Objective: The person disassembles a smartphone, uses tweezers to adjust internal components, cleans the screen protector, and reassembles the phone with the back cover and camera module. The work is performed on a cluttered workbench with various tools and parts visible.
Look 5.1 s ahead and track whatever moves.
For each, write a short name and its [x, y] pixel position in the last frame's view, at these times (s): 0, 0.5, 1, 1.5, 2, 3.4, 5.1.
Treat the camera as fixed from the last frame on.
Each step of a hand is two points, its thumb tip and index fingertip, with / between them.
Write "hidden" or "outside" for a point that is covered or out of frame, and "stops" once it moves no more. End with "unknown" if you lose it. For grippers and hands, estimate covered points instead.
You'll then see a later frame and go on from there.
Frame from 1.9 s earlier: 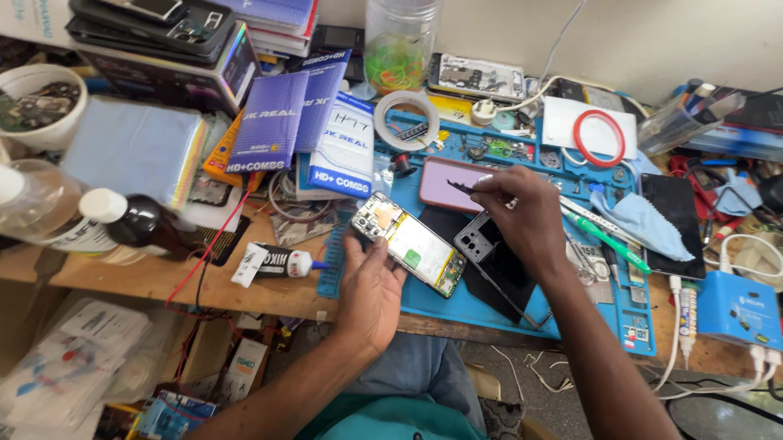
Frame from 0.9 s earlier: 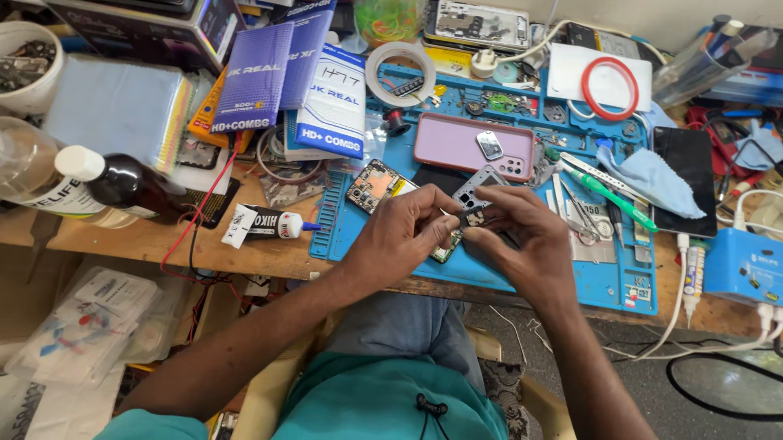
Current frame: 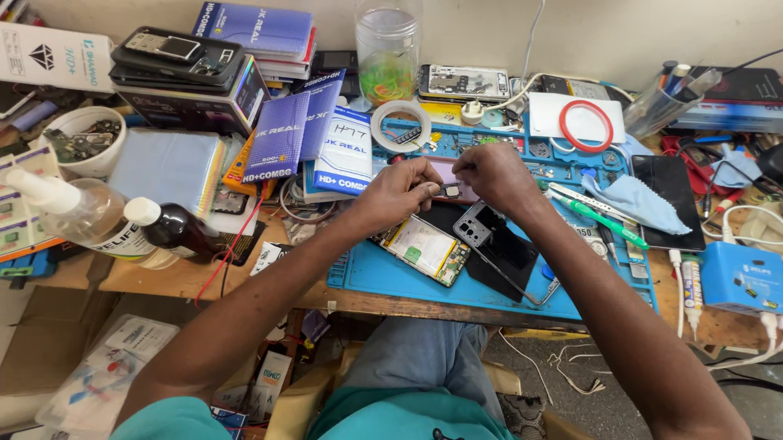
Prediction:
opened smartphone body: [416, 244] [416, 244] [419, 248] [394, 236] [416, 266] [412, 273] hidden
small black speaker module: [448, 191] [451, 191] [538, 238] [540, 281] [476, 261] [465, 269] hidden
left hand: [449, 184]/[447, 185] [443, 185]/[438, 186] [396, 265]/[429, 220] [381, 237]/[390, 221] [437, 266]/[448, 250] [458, 263]/[451, 249] [537, 292]/[521, 282]
right hand: [450, 169]/[446, 163] [464, 190]/[458, 180] [555, 250]/[555, 242] [533, 290]/[533, 276] [481, 276]/[483, 235] [465, 289]/[475, 257] [494, 339]/[493, 310]

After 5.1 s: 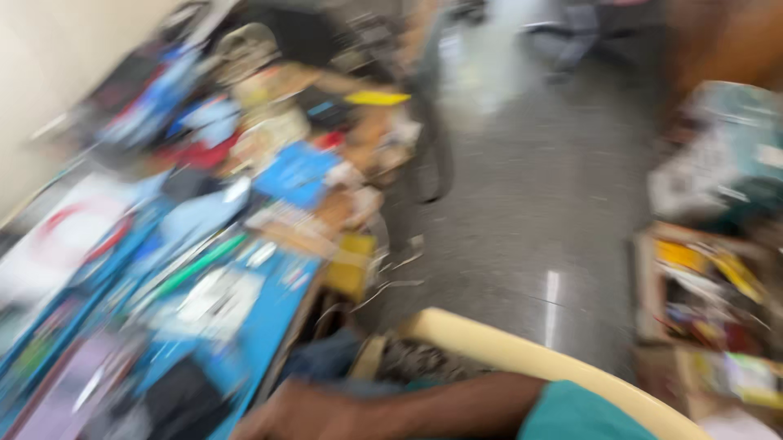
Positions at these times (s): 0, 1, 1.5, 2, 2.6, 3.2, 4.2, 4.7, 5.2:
small black speaker module: hidden outside [148, 439] outside [210, 386] [174, 406] outside outside [151, 433]
gray phone midframe with black film: hidden [156, 415] [160, 351] [183, 314] [191, 301] [182, 323] outside outside outside
black cloth pad: [184, 401] [184, 401] [184, 401] [184, 401] [184, 433] outside outside stops
left hand: [221, 386]/[210, 391] outside outside/[133, 429] outside/[183, 421] [201, 385]/[189, 354] outside outside outside outside
right hand: outside [223, 416]/[167, 370] [229, 350]/[170, 310] [244, 312]/[189, 269] [256, 300]/[199, 258] [254, 316]/[192, 277] [136, 431]/[6, 431] [214, 424]/[118, 428] [219, 429]/[128, 427]

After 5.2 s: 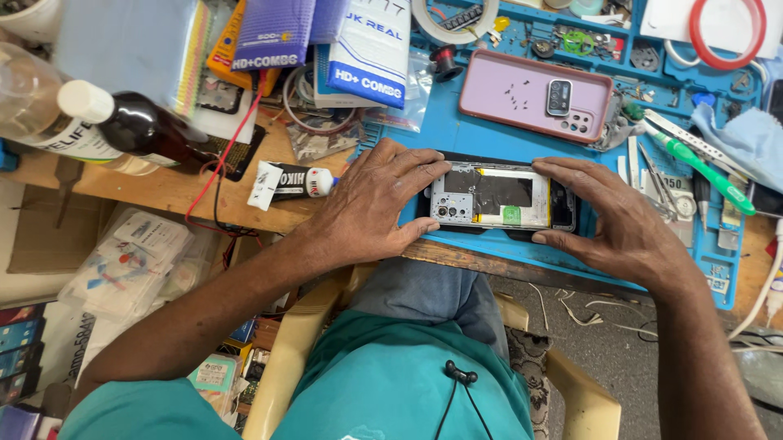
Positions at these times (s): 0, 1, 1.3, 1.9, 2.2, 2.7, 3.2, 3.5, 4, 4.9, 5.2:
opened smartphone body: [503, 197] [516, 199] [511, 200] [526, 195] [517, 201] [511, 200] [521, 195] [525, 192] [559, 187] [507, 196] [497, 200]
gray phone midframe with black film: [503, 196] [512, 197] [508, 197] [522, 188] [513, 195] [508, 194] [519, 188] [524, 185] [558, 170] [501, 187] [494, 194]
left hand: [431, 233]/[440, 164] [477, 247]/[499, 169] [447, 226]/[449, 155] [472, 195]/[472, 176] [476, 198]/[476, 184] [492, 199]/[491, 188] [460, 193]/[470, 173] [455, 186]/[463, 170] [499, 171]/[513, 129] [453, 180]/[462, 162] [474, 190]/[479, 179]
right hand: [535, 245]/[537, 166] [558, 239]/[567, 165] [556, 218]/[561, 160] [580, 206]/[579, 188] [555, 216]/[553, 195] [526, 206]/[527, 192] [541, 205]/[541, 184] [591, 210]/[599, 187] [612, 199]/[622, 173] [545, 229]/[547, 204] [519, 213]/[521, 197]

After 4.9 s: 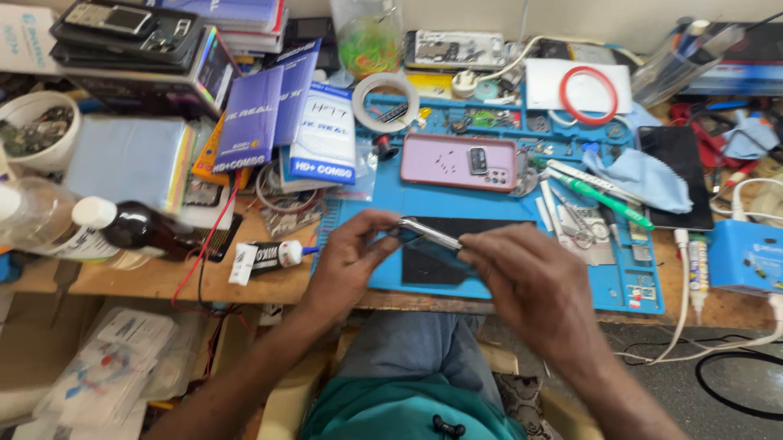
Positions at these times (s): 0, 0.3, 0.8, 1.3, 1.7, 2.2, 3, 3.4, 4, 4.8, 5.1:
opened smartphone body: [432, 240] [432, 245] [439, 246] [455, 251] [473, 255] [472, 254] [477, 245] [497, 243] [468, 265] [453, 247] [450, 252]
gray phone midframe with black film: [432, 233] [431, 241] [439, 244] [455, 249] [473, 253] [473, 252] [483, 228] [498, 235] [468, 261] [453, 243] [450, 250]
left hand: [395, 234]/[401, 219] [415, 240]/[418, 230] [427, 243]/[425, 235] [440, 250]/[438, 241] [449, 250]/[443, 244] [444, 250]/[442, 240] [453, 220]/[448, 214] [493, 236]/[494, 224] [431, 259]/[439, 242] [432, 240]/[432, 234] [441, 249]/[436, 240]
right hand: [470, 262]/[465, 241] [453, 254]/[452, 240] [455, 253]/[452, 237] [478, 262]/[477, 250] [506, 265]/[505, 250] [510, 268]/[512, 254] [525, 251]/[537, 234] [518, 247]/[522, 226] [497, 282]/[506, 254] [477, 253]/[478, 242] [467, 261]/[469, 247]

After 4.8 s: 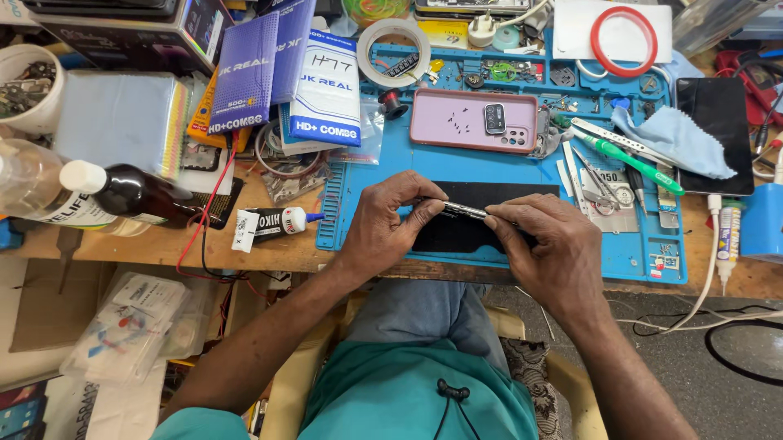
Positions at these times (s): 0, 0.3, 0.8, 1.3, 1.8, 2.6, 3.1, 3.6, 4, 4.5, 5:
opened smartphone body: [465, 213] [462, 218] [474, 215] [483, 213] [492, 211] [480, 218] [480, 218] [488, 211] stops
gray phone midframe with black film: [465, 209] [462, 216] [474, 212] [484, 209] [493, 203] [480, 217] [480, 217] [486, 209] stops
camera lens cover: [494, 119] [494, 119] [494, 119] [494, 119] [494, 119] [494, 119] [494, 119] [494, 119] [494, 119] [499, 186] [506, 265]
left hand: [442, 205]/[443, 199] [452, 215]/[447, 205] [429, 207]/[439, 194] [428, 203]/[440, 191] [429, 198]/[440, 183] [465, 260]/[470, 192] [458, 247]/[463, 182] [422, 244]/[426, 181] [447, 167]/[461, 140] [495, 97]/[491, 99] [488, 281]/[498, 266]
right hand: [490, 220]/[492, 207] [479, 227]/[482, 213] [519, 228]/[519, 213] [540, 226]/[539, 215] [553, 232]/[558, 205] [476, 265]/[501, 195] [484, 272]/[512, 204] [593, 287]/[615, 259] [551, 230]/[567, 206] [559, 229]/[576, 206] [511, 285]/[512, 257]

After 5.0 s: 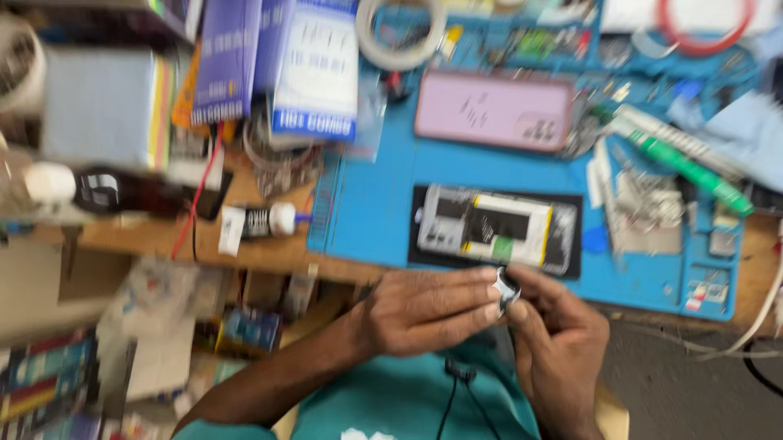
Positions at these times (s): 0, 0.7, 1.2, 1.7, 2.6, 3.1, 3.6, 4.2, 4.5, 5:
camera lens cover: [505, 291] [446, 234] [445, 236] [446, 234] [445, 233] [445, 233] [443, 231] [480, 218] [461, 232] [448, 233]
left hand: [478, 317]/[489, 306] [401, 243]/[407, 219] [420, 249]/[425, 220] [427, 249]/[428, 218] [418, 244]/[423, 217] [421, 244]/[426, 217] [423, 237]/[419, 227] [406, 239]/[407, 220] [404, 240]/[407, 220] [415, 248]/[419, 217]
right hand: [513, 306]/[518, 273] [445, 234]/[438, 220] [454, 261]/[447, 228] [455, 251]/[452, 228] [456, 245]/[453, 217] [462, 254]/[460, 220] [456, 252]/[468, 214] [490, 234]/[497, 202] [465, 255]/[471, 219] [451, 258]/[458, 222]

